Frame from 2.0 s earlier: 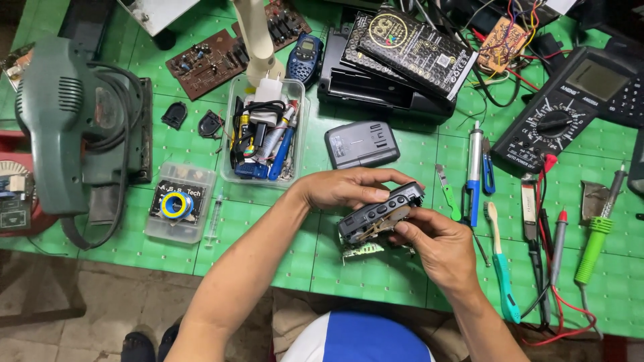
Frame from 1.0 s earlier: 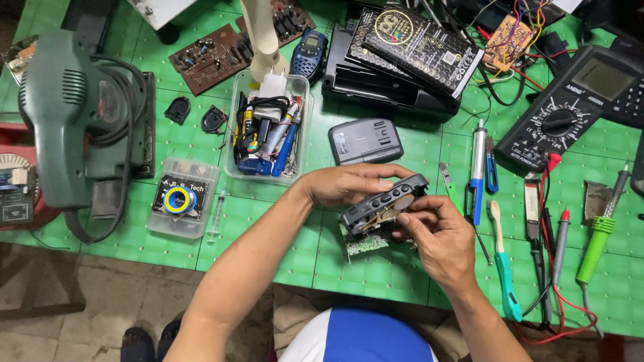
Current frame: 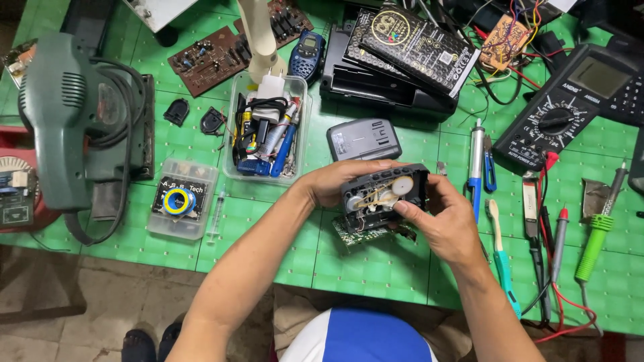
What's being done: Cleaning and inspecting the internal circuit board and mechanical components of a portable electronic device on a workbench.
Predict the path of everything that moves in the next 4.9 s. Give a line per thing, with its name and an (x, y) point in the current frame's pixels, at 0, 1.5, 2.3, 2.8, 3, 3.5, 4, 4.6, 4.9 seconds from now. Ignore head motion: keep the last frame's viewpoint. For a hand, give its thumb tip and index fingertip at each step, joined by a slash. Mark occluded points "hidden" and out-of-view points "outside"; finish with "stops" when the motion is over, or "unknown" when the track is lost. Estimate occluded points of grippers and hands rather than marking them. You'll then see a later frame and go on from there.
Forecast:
black cassette player chassis with gears: (385, 197) (396, 188) (394, 187) stops
green and brown circuit board: (370, 232) (376, 218) stops
left hand: (387, 164)/(410, 170) (376, 176)/(381, 168) (377, 202)/(379, 165) (382, 201)/(373, 160) (383, 202)/(374, 162) (380, 204)/(373, 161) (378, 204)/(372, 161) (375, 190)/(375, 157) (373, 188)/(376, 158)
right hand: (395, 205)/(411, 176) (409, 191)/(420, 178) (406, 192)/(420, 180) (405, 192)/(418, 179) (415, 191)/(416, 179) (412, 200)/(416, 178) (412, 202)/(414, 177) (413, 194)/(414, 180) (414, 193)/(414, 184)

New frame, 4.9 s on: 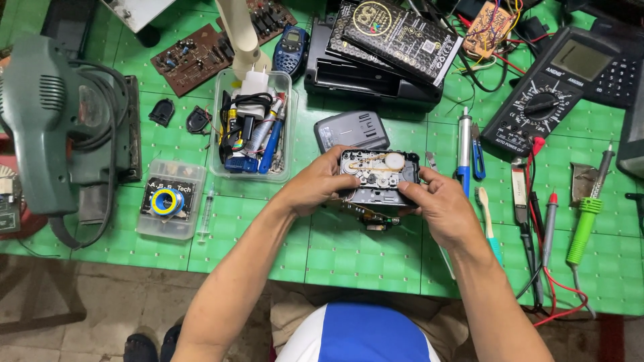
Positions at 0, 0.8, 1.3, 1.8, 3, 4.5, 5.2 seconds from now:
green and brown circuit board: (366, 213) (363, 215) (362, 215) (356, 217) (351, 220) stops
left hand: (360, 181)/(364, 151) (360, 185)/(364, 151) (360, 185)/(364, 151) (352, 178)/(369, 150) (365, 165)/(366, 166) (349, 159)/(356, 165) (349, 164)/(360, 165)
right hand: (401, 184)/(402, 175) (392, 188)/(396, 173) (393, 188)/(396, 171) (405, 178)/(403, 166) (395, 183)/(396, 168) (397, 173)/(401, 160) (390, 176)/(403, 162)

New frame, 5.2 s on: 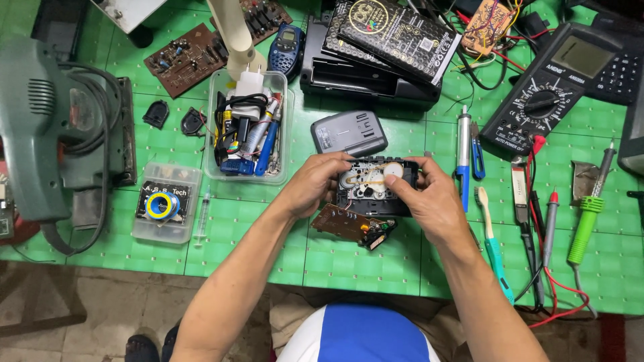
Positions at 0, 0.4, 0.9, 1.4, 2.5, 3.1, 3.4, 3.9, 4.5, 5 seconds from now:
right hand: (388, 177)/(401, 162) (390, 171)/(401, 163) (398, 169)/(399, 165) (391, 178)/(400, 167) (393, 178)/(403, 170) (401, 174)/(400, 167) (392, 182)/(400, 171) (398, 174)/(400, 170) (397, 173)/(404, 173) (399, 178)/(402, 169)

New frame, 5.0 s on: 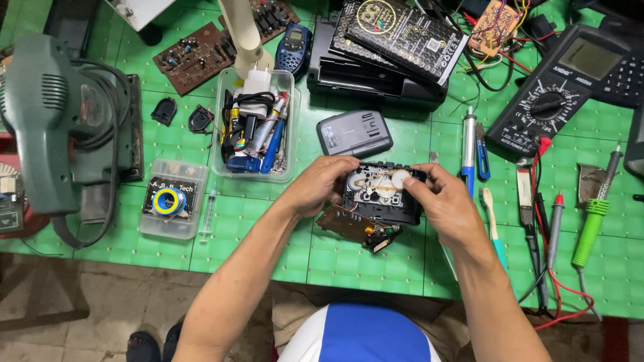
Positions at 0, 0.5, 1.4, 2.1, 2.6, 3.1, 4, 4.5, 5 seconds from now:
left hand: (353, 163)/(365, 167) (355, 165)/(367, 169) (364, 175)/(372, 169) (361, 176)/(374, 169) (362, 177)/(376, 170) (363, 175)/(377, 169) (360, 175)/(375, 169) (362, 175)/(375, 169) (356, 173)/(368, 168)
right hand: (405, 178)/(407, 169) (395, 185)/(407, 170) (405, 179)/(409, 167) (406, 171)/(406, 167) (402, 172)/(408, 170) (398, 182)/(410, 170) (403, 184)/(411, 167) (402, 174)/(409, 169) (435, 197)/(444, 187)

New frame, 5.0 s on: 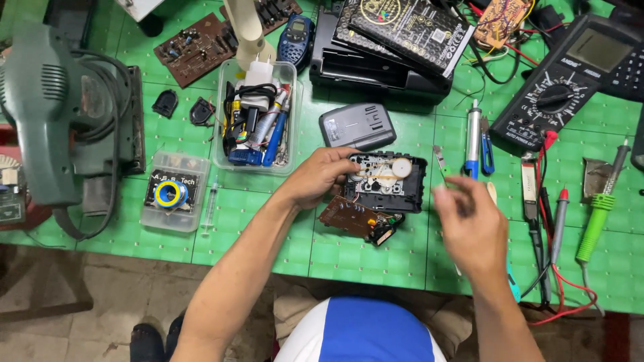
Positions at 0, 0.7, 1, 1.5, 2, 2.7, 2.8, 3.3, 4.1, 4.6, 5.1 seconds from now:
black cassette player chassis with gears: (384, 182) (383, 179) (384, 179) (389, 185) (389, 192) (383, 190) (384, 190) (391, 192) (391, 200) stops
green and brown circuit board: (359, 220) (356, 218) (359, 219) (371, 226) (382, 234) (387, 229) (388, 229) (395, 209) (391, 191) (391, 189) (391, 185)
left hand: (359, 166)/(371, 162) (358, 167)/(365, 156) (357, 171)/(362, 150) (359, 176)/(371, 160) (361, 186)/(374, 173) (351, 185)/(363, 168) (355, 185)/(367, 164) (361, 179)/(370, 167) (356, 179)/(363, 182) (347, 178)/(359, 185) (350, 179)/(356, 158)
right hand: (439, 191)/(448, 181) (379, 240)/(387, 239) (386, 237)/(393, 239) (403, 243)/(407, 241) (422, 244)/(420, 235) (430, 228)/(427, 204) (432, 221)/(427, 202) (431, 191)/(420, 193) (423, 165)/(425, 186) (427, 175)/(420, 173) (422, 183)/(421, 161)

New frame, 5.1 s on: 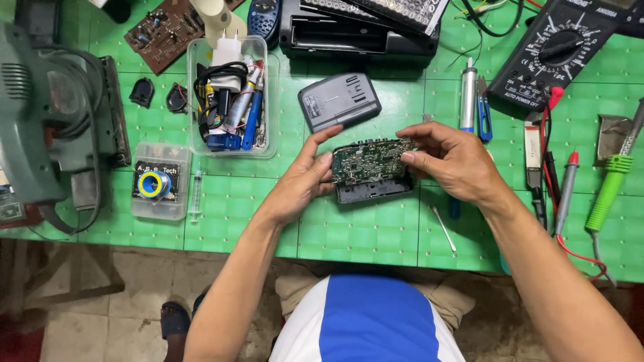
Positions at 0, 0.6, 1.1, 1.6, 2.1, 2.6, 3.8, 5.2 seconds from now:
black cassette player chassis with gears: (372, 178) (367, 169) (369, 178) (367, 186) (367, 187) (366, 186) (365, 183) (360, 182)
green and brown circuit board: (373, 161) (371, 138) (369, 140) (374, 151) (374, 151) (375, 152) (373, 154) (371, 156)
left hand: (327, 158)/(336, 134) (337, 180)/(322, 146) (334, 174)/(327, 150) (332, 178)/(328, 155) (331, 174)/(329, 150) (332, 173)/(329, 146) (332, 172)/(326, 143) (329, 173)/(321, 143)
right hand: (405, 156)/(404, 133) (407, 141)/(410, 125) (404, 146)/(411, 136) (405, 163)/(413, 158) (404, 161)/(413, 156) (407, 158)/(414, 163) (403, 162)/(404, 143) (399, 170)/(402, 150)

